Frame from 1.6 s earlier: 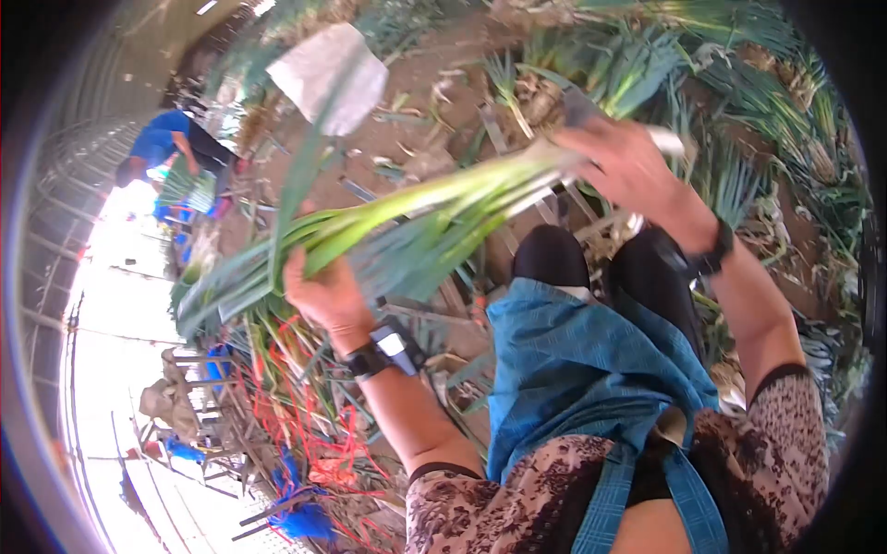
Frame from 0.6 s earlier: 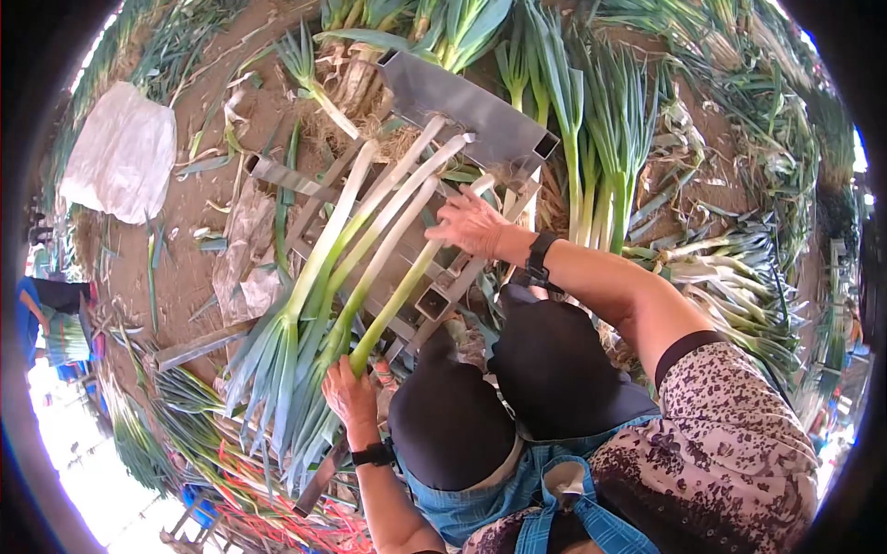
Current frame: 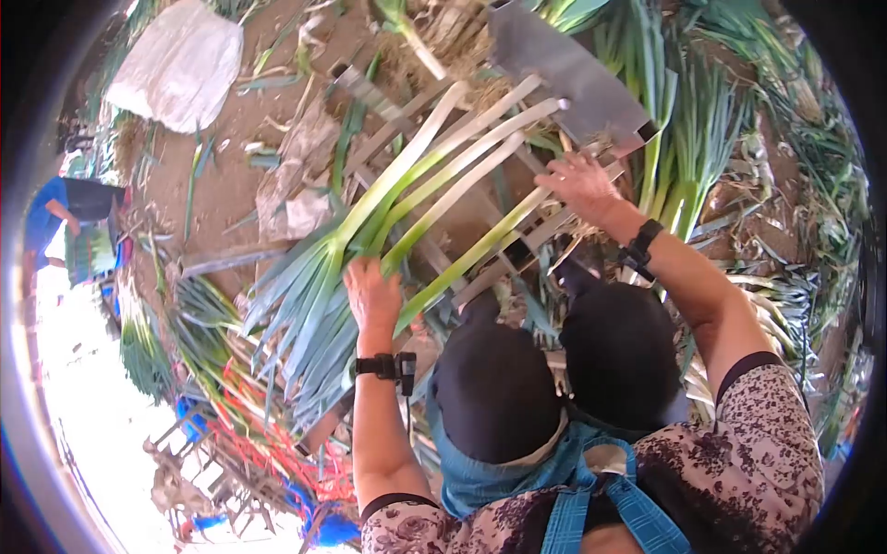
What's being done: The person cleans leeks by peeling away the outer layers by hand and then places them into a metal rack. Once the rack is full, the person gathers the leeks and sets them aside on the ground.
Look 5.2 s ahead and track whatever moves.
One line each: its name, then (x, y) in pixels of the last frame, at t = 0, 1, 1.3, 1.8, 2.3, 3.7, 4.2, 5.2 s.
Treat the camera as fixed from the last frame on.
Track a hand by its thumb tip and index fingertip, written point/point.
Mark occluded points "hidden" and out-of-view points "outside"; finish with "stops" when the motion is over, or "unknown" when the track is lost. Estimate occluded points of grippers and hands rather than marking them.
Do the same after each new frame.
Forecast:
slender leek with long yellow-green shaft: (443, 281) (438, 282) (465, 254) stops
thick leek with cream shaft: (395, 255) (402, 286) (278, 321) (260, 483) hidden hidden hidden hidden
thick leek with pale shaft: (344, 233) (344, 233) (344, 233) (344, 233) (344, 233) (448, 248) (432, 271) (432, 271)
straight leek with thin white shaft: (377, 226) (377, 226) (377, 226) (377, 226) (377, 226) (377, 226) (377, 226) (368, 209)
left hand: (394, 276)/(379, 262) (400, 298)/(399, 284) (277, 356)/(258, 336) (278, 491)/(266, 492) (279, 261)/(271, 243) (432, 273)/(436, 250) (420, 259)/(414, 245) (368, 220)/(361, 193)
right hand: (565, 189)/(542, 179) (560, 176)/(539, 167) (559, 174)/(538, 165) (558, 170)/(540, 163) (565, 173)/(543, 161) (554, 176)/(543, 145) (551, 188)/(543, 158) (549, 188)/(543, 158)

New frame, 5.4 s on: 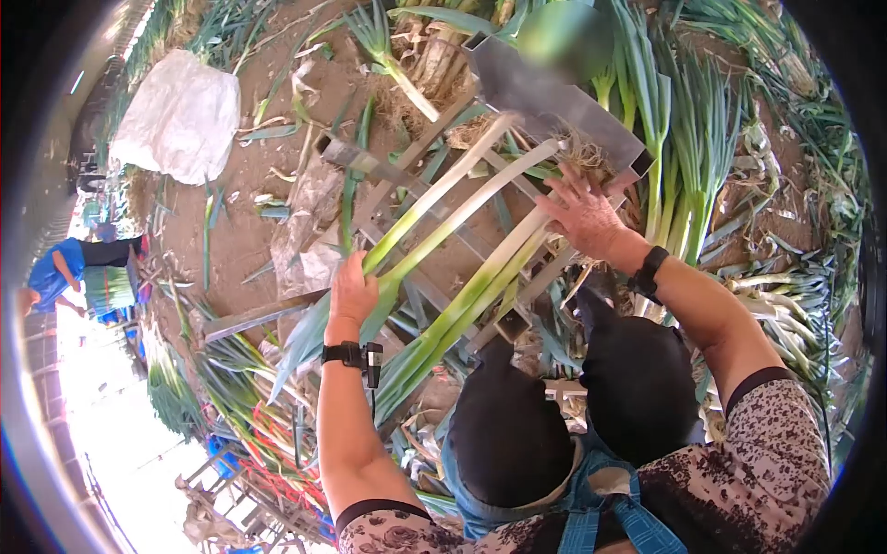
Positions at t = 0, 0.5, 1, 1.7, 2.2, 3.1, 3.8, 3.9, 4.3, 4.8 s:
straight leek with thin white shaft: (369, 263) (119, 433) (161, 423) (451, 284) (447, 293) (491, 261) stops
leek with curved white shaft: (389, 280) (389, 280) (389, 280) (389, 280) (389, 280) (375, 290) (391, 279) (392, 281) (419, 308) (463, 261)
left hand: (366, 276)/(364, 255) (134, 443)/(134, 427) (180, 448)/(171, 429) (442, 302)/(435, 288) (445, 306)/(437, 288) (473, 288)/(459, 275) (389, 305)/(370, 277) (386, 303)/(375, 277) (414, 325)/(407, 305) (459, 311)/(436, 281)
right hand: (552, 227)/(541, 197) (556, 218)/(543, 195) (554, 216)/(544, 192) (552, 228)/(542, 196) (548, 197)/(543, 177) (471, 196)/(456, 193) (498, 204)/(480, 197) (500, 201)/(480, 192) (504, 220)/(498, 200) (522, 229)/(526, 218)

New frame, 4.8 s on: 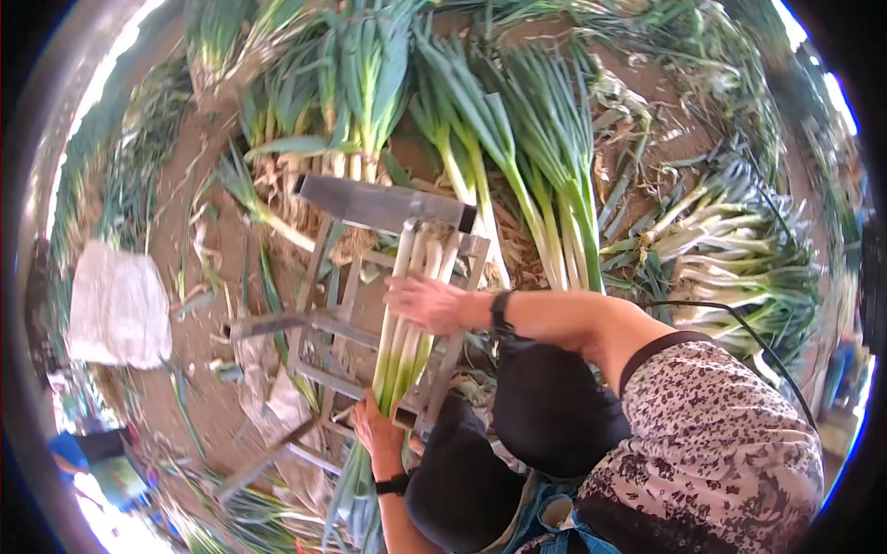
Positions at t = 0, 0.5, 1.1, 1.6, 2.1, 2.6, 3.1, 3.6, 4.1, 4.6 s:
leek with fanned blue-green leaves: (443, 143) (443, 143) (489, 192) (639, 201) hidden (320, 458) (339, 400) (342, 396) (364, 381) (364, 381)
left hand: (400, 405)/(370, 390) (400, 405)/(371, 391) (400, 409)/(373, 394) (391, 403)/(374, 396) (386, 389)/(373, 381) (399, 399)/(366, 394) (381, 401)/(364, 392) (347, 409)/(338, 405) (379, 406)/(357, 390) (386, 399)/(356, 389)
right hand: (407, 322)/(406, 311) (469, 221)/(488, 224) (522, 235)/(524, 237) (687, 277)/(677, 275) outside (344, 408)/(326, 401) (373, 332)/(354, 341) (371, 320)/(356, 322) (394, 324)/(387, 317) (494, 244)/(505, 242)

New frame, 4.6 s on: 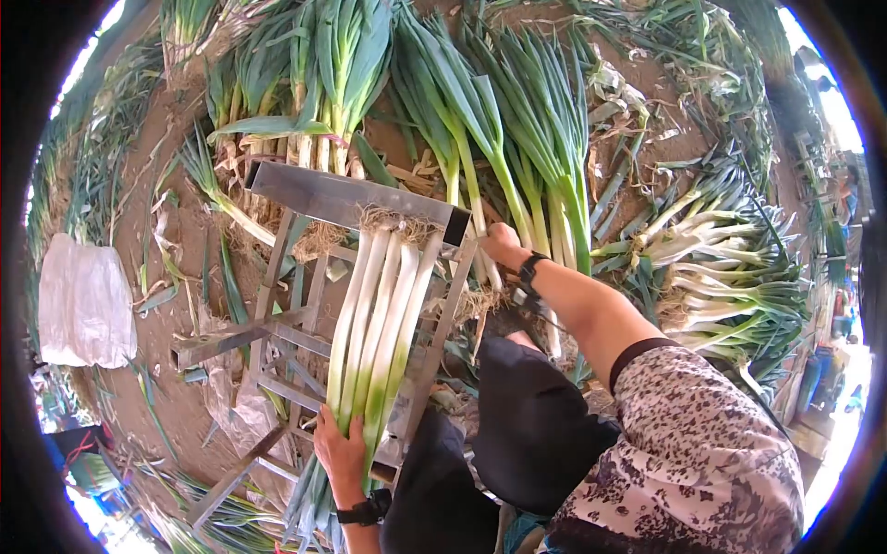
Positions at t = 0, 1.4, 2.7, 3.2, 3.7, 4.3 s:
thin leek with long narrow leaves: (463, 143) (617, 274) (305, 410) stops
left hand: (357, 419)/(324, 407) (358, 412)/(332, 408) (337, 418)/(309, 412) (310, 408)/(300, 409) stops
right hand: (477, 242)/(488, 241) (713, 509)/(730, 479) (323, 362)/(316, 350) (321, 356)/(327, 353) (285, 263)/(296, 271) (395, 51)/(358, 38)

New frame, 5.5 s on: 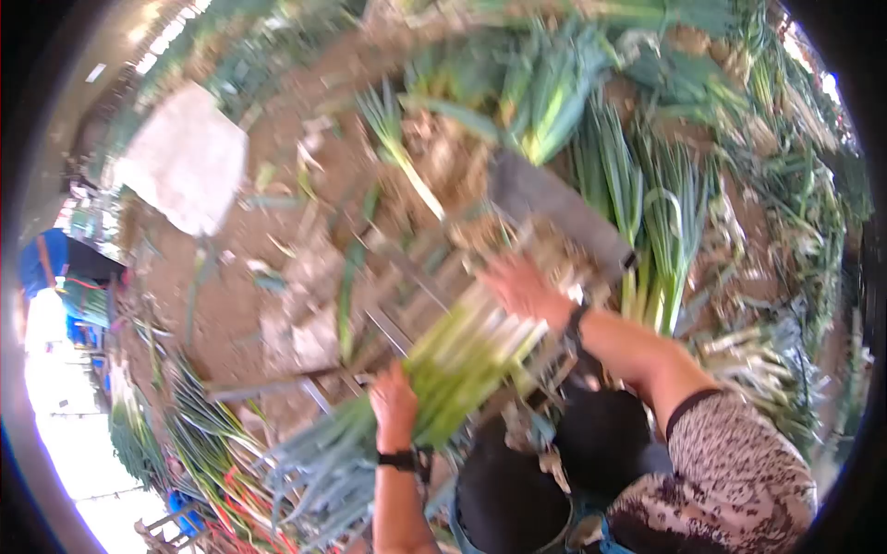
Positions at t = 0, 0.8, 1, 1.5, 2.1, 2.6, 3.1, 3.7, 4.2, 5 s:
large bent leek with broad leaves: hidden hidden (641, 240) (641, 240) (652, 294) (745, 332) (759, 253) (393, 361) (402, 341) (407, 335)
left hand: (403, 380)/(397, 367) (461, 375)/(418, 350) (459, 374)/(419, 352) (462, 374)/(424, 350) (457, 374)/(418, 349) (462, 371)/(422, 352) (462, 371)/(420, 354) (469, 369)/(419, 348) stops
right hand: (494, 291)/(482, 274) (499, 304)/(485, 279) (543, 319)/(538, 309) (583, 280)/(588, 289) (666, 348)/(659, 356) (770, 407)/(759, 425) (768, 497)/(760, 478) (455, 315)/(444, 301) (469, 297)/(461, 285) (471, 293)/(462, 278)

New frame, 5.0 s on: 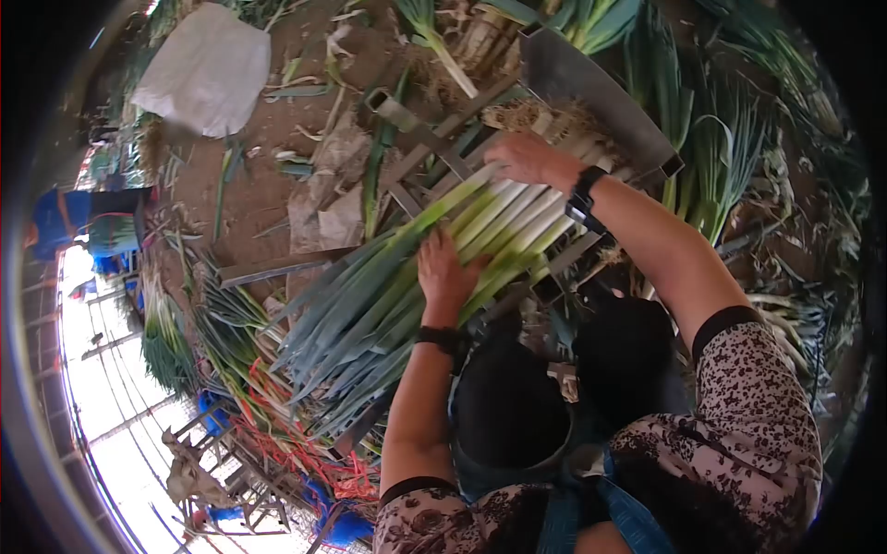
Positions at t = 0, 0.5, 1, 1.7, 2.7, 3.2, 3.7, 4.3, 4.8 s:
large bent leek with broad leaves: (430, 216) (421, 226) (414, 242) (425, 221) stops
long leek with dark green leaves: (673, 157) (673, 157) (673, 157) (673, 157) (673, 157) (673, 157) (673, 157) (656, 163) (730, 225)
left hand: (486, 254)/(444, 228) (421, 240)/(409, 226) (406, 248)/(393, 242) (349, 288)/(349, 281) (438, 228)/(434, 219) stops
right hand: (498, 175)/(489, 158) (500, 179)/(495, 163) (501, 176)/(500, 164) (501, 176)/(501, 164) (507, 174)/(509, 163) (637, 221)/(639, 226) (631, 223)/(632, 226) (672, 222)/(659, 226) (738, 284)/(733, 288)

